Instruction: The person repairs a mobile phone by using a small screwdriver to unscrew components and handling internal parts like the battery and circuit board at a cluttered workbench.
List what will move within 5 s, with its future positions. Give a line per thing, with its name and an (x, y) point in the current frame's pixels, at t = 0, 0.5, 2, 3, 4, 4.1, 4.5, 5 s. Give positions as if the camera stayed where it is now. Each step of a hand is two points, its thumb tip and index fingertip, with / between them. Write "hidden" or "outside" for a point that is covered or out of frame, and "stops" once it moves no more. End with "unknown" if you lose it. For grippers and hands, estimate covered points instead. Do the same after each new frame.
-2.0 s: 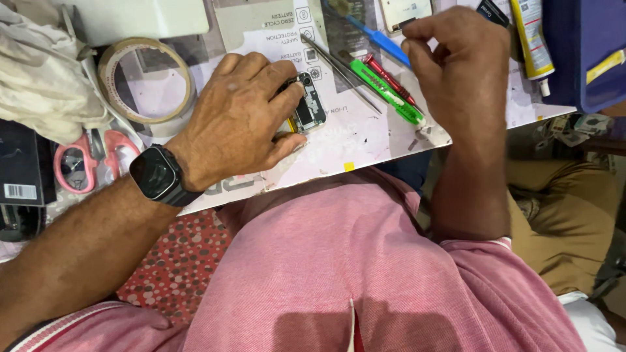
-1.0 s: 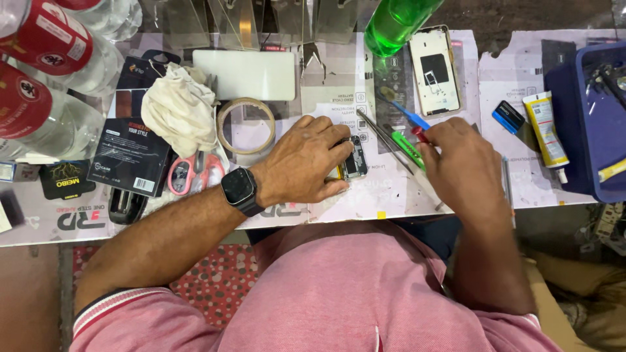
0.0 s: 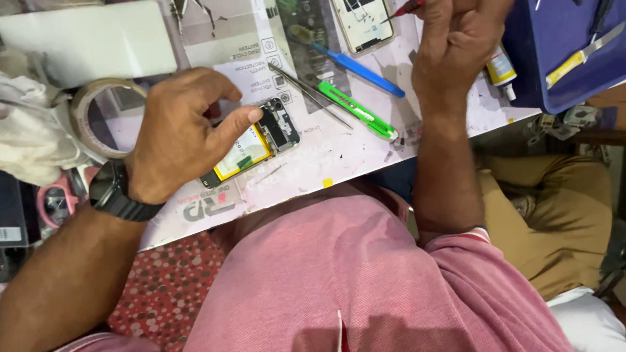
red precision screwdriver: (411, 7) (399, 3) (313, 81) (302, 99) (292, 106) (293, 106) (297, 96) (288, 103)
left hand: (261, 116)/(237, 100) (253, 111)/(233, 109) (259, 113)/(258, 98) (262, 118)/(247, 112) (258, 115)/(240, 115) (258, 115)/(240, 116) (253, 112)/(232, 121) (253, 116)/(230, 117)
right hand: outside outside (339, 74)/(379, 41) (326, 96)/(363, 60) (314, 97)/(344, 62) (314, 100)/(343, 67) (315, 87)/(349, 61) (304, 97)/(336, 66)

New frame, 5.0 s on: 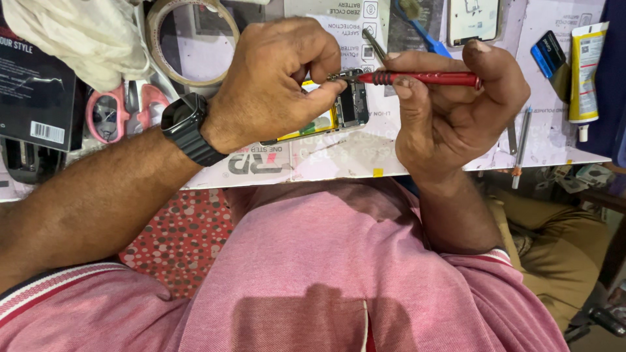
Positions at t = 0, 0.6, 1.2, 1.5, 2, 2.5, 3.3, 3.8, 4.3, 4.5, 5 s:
red precision screwdriver: (419, 78) (422, 88) (410, 80) (408, 78) (405, 77) (393, 65) (388, 67) (393, 69) (393, 67) stops
left hand: (339, 82)/(318, 76) (329, 120)/(334, 88) (335, 126)/(340, 93) stops
right hand: (408, 77)/(477, 52) (417, 88)/(472, 69) (404, 81)/(450, 58) (403, 80)/(449, 57) (401, 77)/(442, 56) (393, 66)/(432, 27) (390, 65)/(412, 30) (382, 77)/(415, 39) (395, 64)/(418, 31) (386, 66)/(414, 35) (387, 65)/(409, 37)

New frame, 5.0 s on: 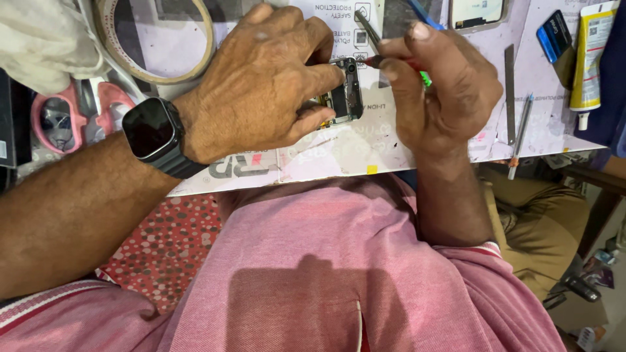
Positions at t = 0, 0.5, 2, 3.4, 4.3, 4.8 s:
red precision screwdriver: (395, 62) (395, 63) (400, 59) (405, 46) (404, 45) (399, 49)
right hand: (391, 59)/(422, 30) (401, 59)/(428, 17) (381, 53)/(413, 31) (386, 40)/(420, 5) (388, 45)/(420, 13) (381, 46)/(408, 15)

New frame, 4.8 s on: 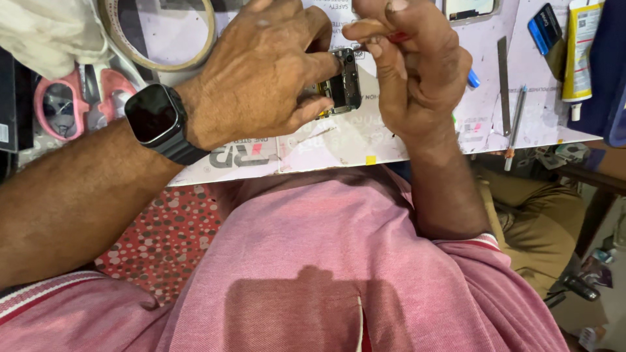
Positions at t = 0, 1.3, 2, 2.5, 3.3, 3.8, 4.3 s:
red precision screwdriver: (391, 38) (430, 54) (514, 53) (444, 23) (394, 130) (471, 53) (492, 67)
white phone back cover: (471, 8) (471, 8) (471, 8) outside (405, 51) (390, 46) (390, 46)
green utility knife: hidden (437, 71) (550, 29) (527, 108) stops
blue toothbrush: (472, 77) (434, 29) outside (538, 26) stops
metal tweezers: hidden (415, 40) (526, 18) (513, 17) stops
left hand: (327, 110)/(327, 78) (328, 98)/(332, 66) (320, 103)/(332, 64) (321, 105)/(330, 69) (325, 118)/(333, 63) (316, 127)/(326, 70) (321, 120)/(336, 61)
right hand: (375, 37)/(398, 5) (414, 81)/(439, 45) (490, 68)/(524, 58) (433, 23)/(443, 10) (376, 119)/(389, 106) (447, 51)/(462, 45) (474, 63)/(521, 58)

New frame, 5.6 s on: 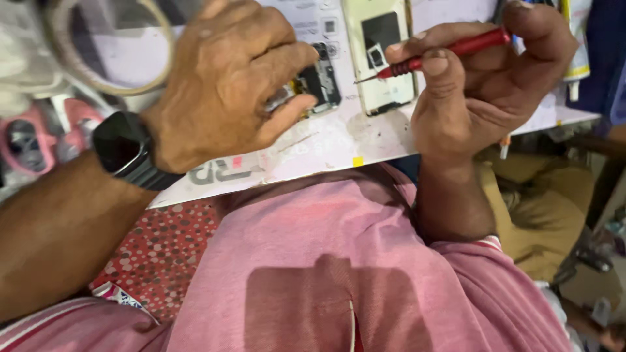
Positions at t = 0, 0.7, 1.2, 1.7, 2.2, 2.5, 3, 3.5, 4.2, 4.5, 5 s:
red precision screwdriver: (440, 55) (407, 33) (404, 36) (410, 57) (406, 59) (398, 79) (415, 97) (391, 111) (382, 107) (391, 98) (381, 88)
left hand: (305, 105)/(300, 56) (309, 100)/(300, 85) (306, 94)/(301, 87) (305, 94)/(292, 91) (306, 93)/(292, 93) (309, 91)/(291, 88) (309, 121)/(307, 67) (302, 132)/(305, 84) (301, 134)/(296, 91) stops
right hand: (435, 51)/(516, 10) (415, 31)/outside (406, 37)/outside (409, 58)/(491, 15) (403, 64)/(488, 24) (398, 80)/(487, 47) (422, 97)/(499, 79) (396, 122)/(449, 103) (384, 112)/(431, 96) (395, 103)/(447, 91) (385, 91)/(430, 76)

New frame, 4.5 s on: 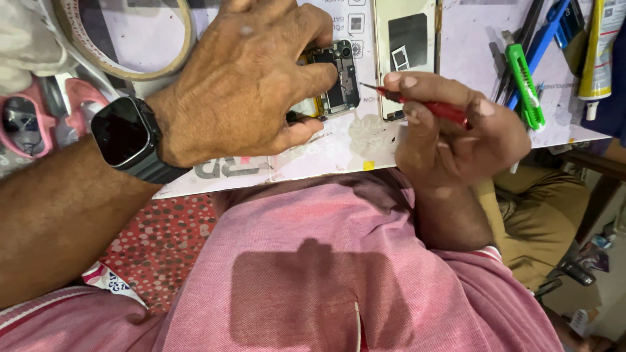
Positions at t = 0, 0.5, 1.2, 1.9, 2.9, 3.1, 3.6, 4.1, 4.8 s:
red precision screwdriver: (419, 104) (409, 92) (406, 92) (396, 81) (391, 82) (391, 85) (390, 84) (392, 83) (372, 82)
right hand: (420, 109)/(482, 103) (412, 95)/(467, 86) (407, 94)/(463, 85) (397, 73)/(446, 44) (388, 91)/(414, 73) (382, 91)/(417, 75) (388, 76)/(417, 70) (395, 89)/(423, 64) (343, 110)/(381, 71)

